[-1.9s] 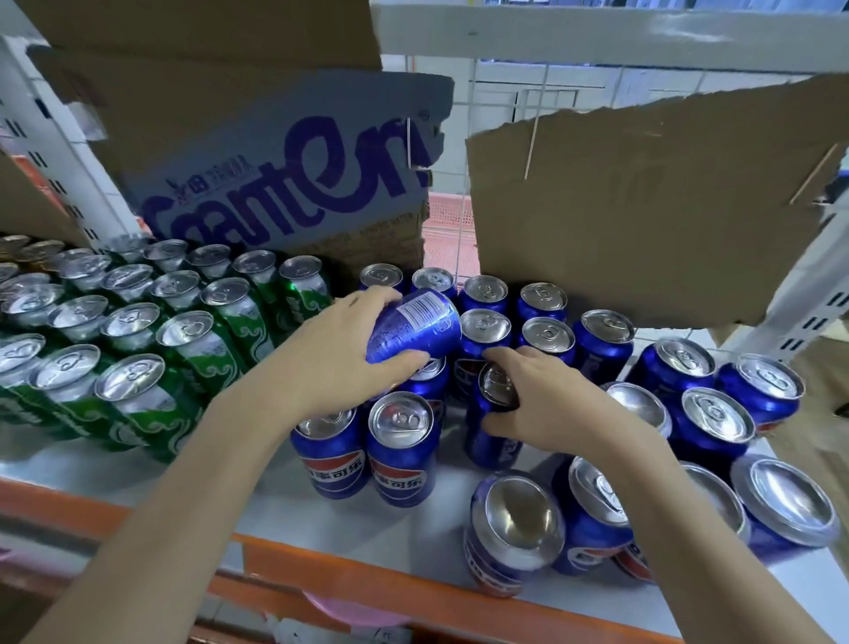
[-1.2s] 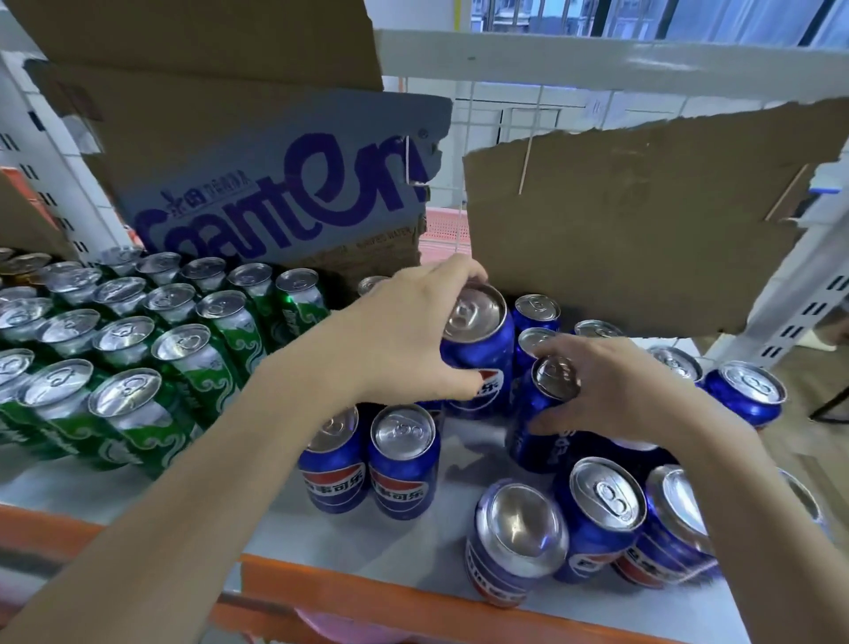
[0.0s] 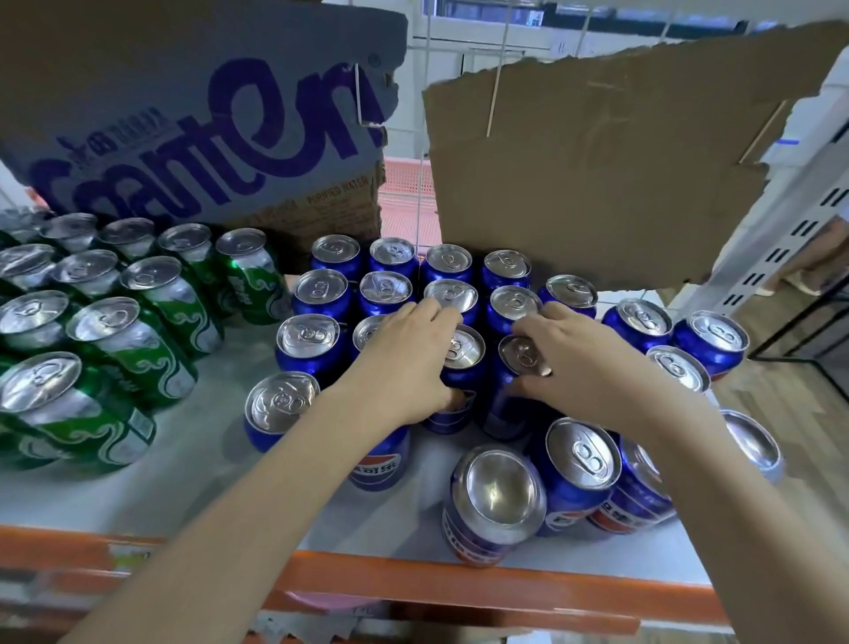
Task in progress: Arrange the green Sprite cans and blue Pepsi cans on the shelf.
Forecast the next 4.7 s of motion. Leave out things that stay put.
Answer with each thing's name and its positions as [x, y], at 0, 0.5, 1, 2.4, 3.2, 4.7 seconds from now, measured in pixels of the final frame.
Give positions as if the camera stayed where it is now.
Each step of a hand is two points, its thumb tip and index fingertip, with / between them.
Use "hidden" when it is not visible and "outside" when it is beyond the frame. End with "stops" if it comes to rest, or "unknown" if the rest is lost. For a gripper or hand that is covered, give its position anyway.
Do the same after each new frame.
blue Pepsi can: [455, 376] [455, 374] [456, 374] [452, 358] stops
blue Pepsi can: [515, 385] [517, 384] [516, 383] [527, 370] stops
blue Pepsi can: [491, 505] [491, 505] [491, 505] [491, 505] [483, 494] [466, 465]
blue Pepsi can: [574, 471] [574, 471] [574, 471] [574, 471] [564, 486] [533, 470]
left hand: [477, 391]/[465, 311] [467, 380]/[459, 314] [473, 376]/[459, 300] [489, 424]/[503, 355] [503, 560]/[433, 455] [467, 469]/[488, 375]
right hand: [498, 380]/[505, 326] [497, 370]/[497, 310] [490, 370]/[512, 316] [553, 380]/[589, 324] [553, 504]/[575, 382] [538, 488]/[522, 395]

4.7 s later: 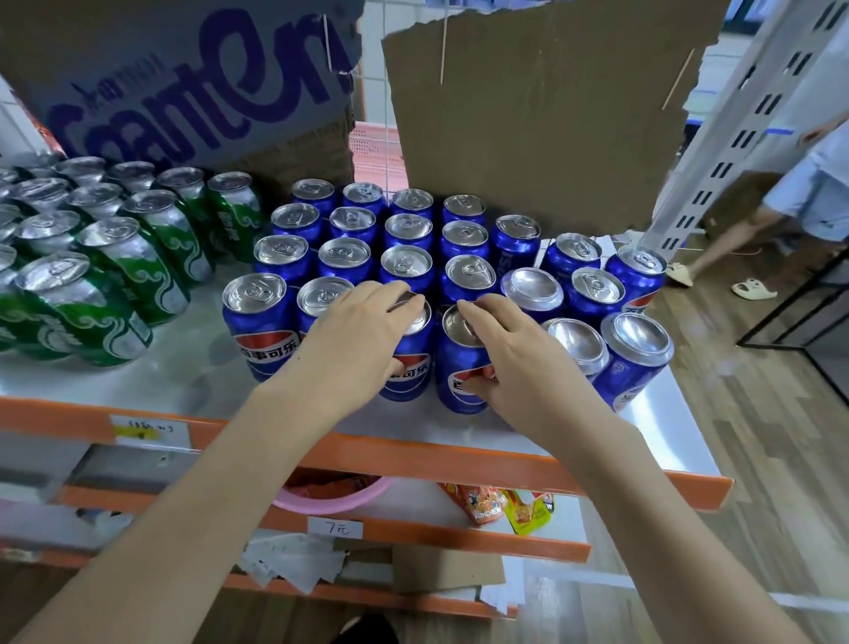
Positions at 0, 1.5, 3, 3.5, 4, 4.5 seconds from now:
blue Pepsi can: [407, 352] [400, 336] stops
blue Pepsi can: [464, 359] [467, 330] stops
blue Pepsi can: [574, 353] [574, 353] [592, 392] [582, 374] [556, 368] [532, 363]
blue Pepsi can: [629, 357] [629, 357] [652, 385] [638, 376] [607, 376] [596, 372]
left hand: [408, 356]/[428, 278] [560, 370]/[547, 312] [587, 410]/[651, 327] [634, 387]/[601, 317] [584, 365]/[584, 301] [561, 363]/[564, 299]
right hand: [468, 373]/[455, 293] [616, 347]/[635, 276] [647, 414]/[654, 331] [627, 401]/[642, 313] [607, 403]/[628, 316] [598, 402]/[621, 308]

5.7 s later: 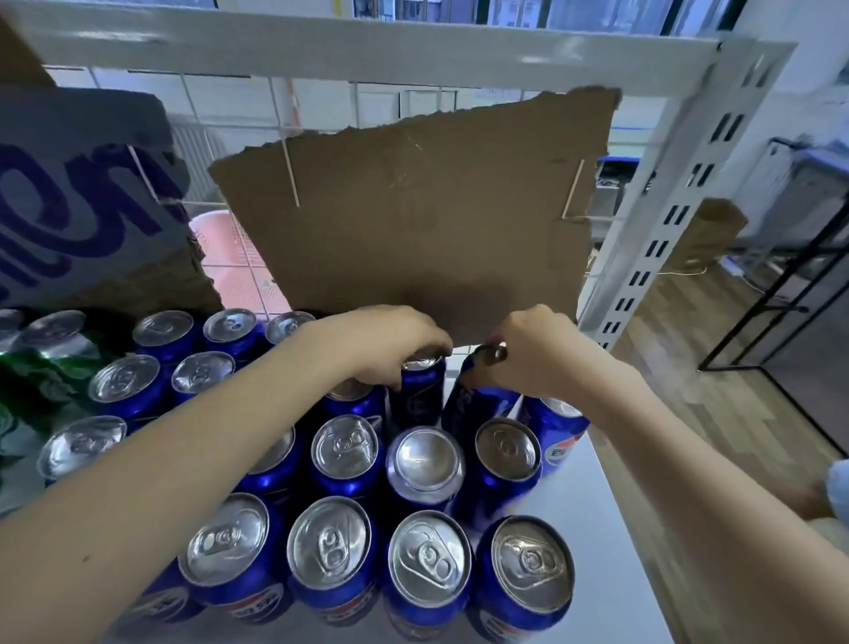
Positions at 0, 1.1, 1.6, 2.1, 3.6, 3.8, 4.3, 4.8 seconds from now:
blue Pepsi can: [419, 385] [418, 369] [418, 368] [415, 334] stops
blue Pepsi can: [480, 392] [477, 371] [467, 361] [478, 343] stops
blue Pepsi can: [424, 475] [424, 475] [424, 475] [440, 462] [329, 353] [369, 347] [429, 395] [422, 418]
blue Pepsi can: [500, 470] [500, 470] [500, 470] [503, 460] [462, 429] [472, 420] [488, 420] [481, 421]
left hand: [402, 386]/[449, 348] [420, 366]/[437, 315] [422, 358]/[428, 312] [490, 498]/[469, 417] [306, 313]/[391, 320] [420, 348]/[412, 313] [440, 427]/[457, 344] [425, 428]/[432, 359]
right hand: [466, 370]/[497, 363] [484, 376]/[471, 317] [467, 365]/[471, 308] [488, 461]/[469, 382] [448, 420]/[469, 384] [459, 413]/[474, 373] [460, 419]/[501, 379] [471, 428]/[468, 355]

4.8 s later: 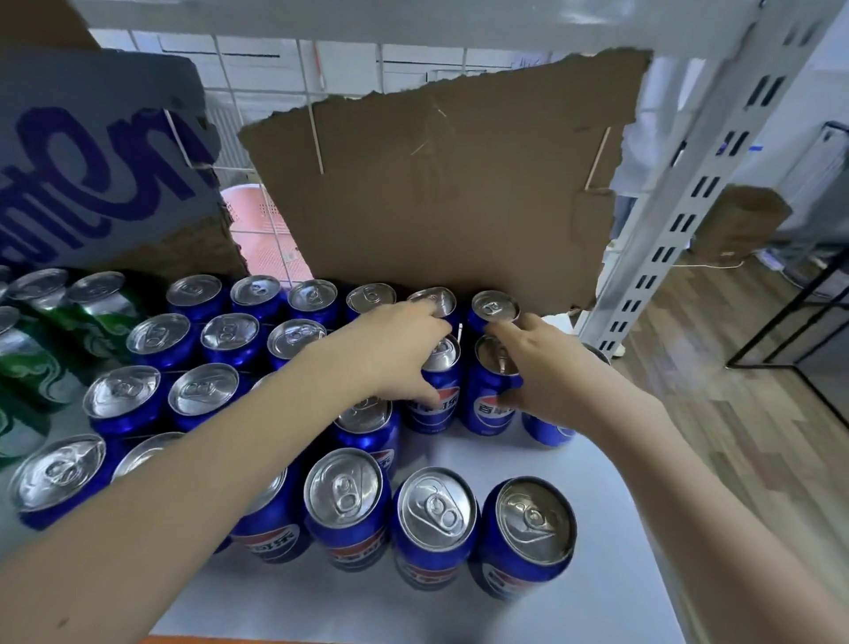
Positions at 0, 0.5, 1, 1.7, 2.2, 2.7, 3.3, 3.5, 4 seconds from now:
blue Pepsi can: [524, 536] [524, 536] [524, 536] [524, 536] [524, 536] [518, 535] [504, 434] stops
blue Pepsi can: [435, 382] [433, 381] [446, 401] stops
blue Pepsi can: [492, 384] [489, 382] [504, 369] stops
blue Pepsi can: [550, 418] [550, 418] [556, 402] [506, 424] [438, 431] [450, 433] [442, 419] stops
left hand: [438, 394]/[448, 329] [437, 382]/[445, 328] [492, 416]/[487, 325] [442, 489]/[389, 422] [416, 485]/[375, 406] [488, 424]/[440, 366] [461, 435]/[449, 384] [459, 428]/[458, 371] [461, 426]/[460, 375]
right hand: [483, 396]/[483, 326] [480, 389]/[481, 318] [527, 388]/[531, 294] [465, 435]/[495, 370] [395, 403]/[434, 373] [492, 587]/[492, 469] [483, 444]/[493, 395] [481, 446]/[492, 393] [480, 440]/[500, 385]

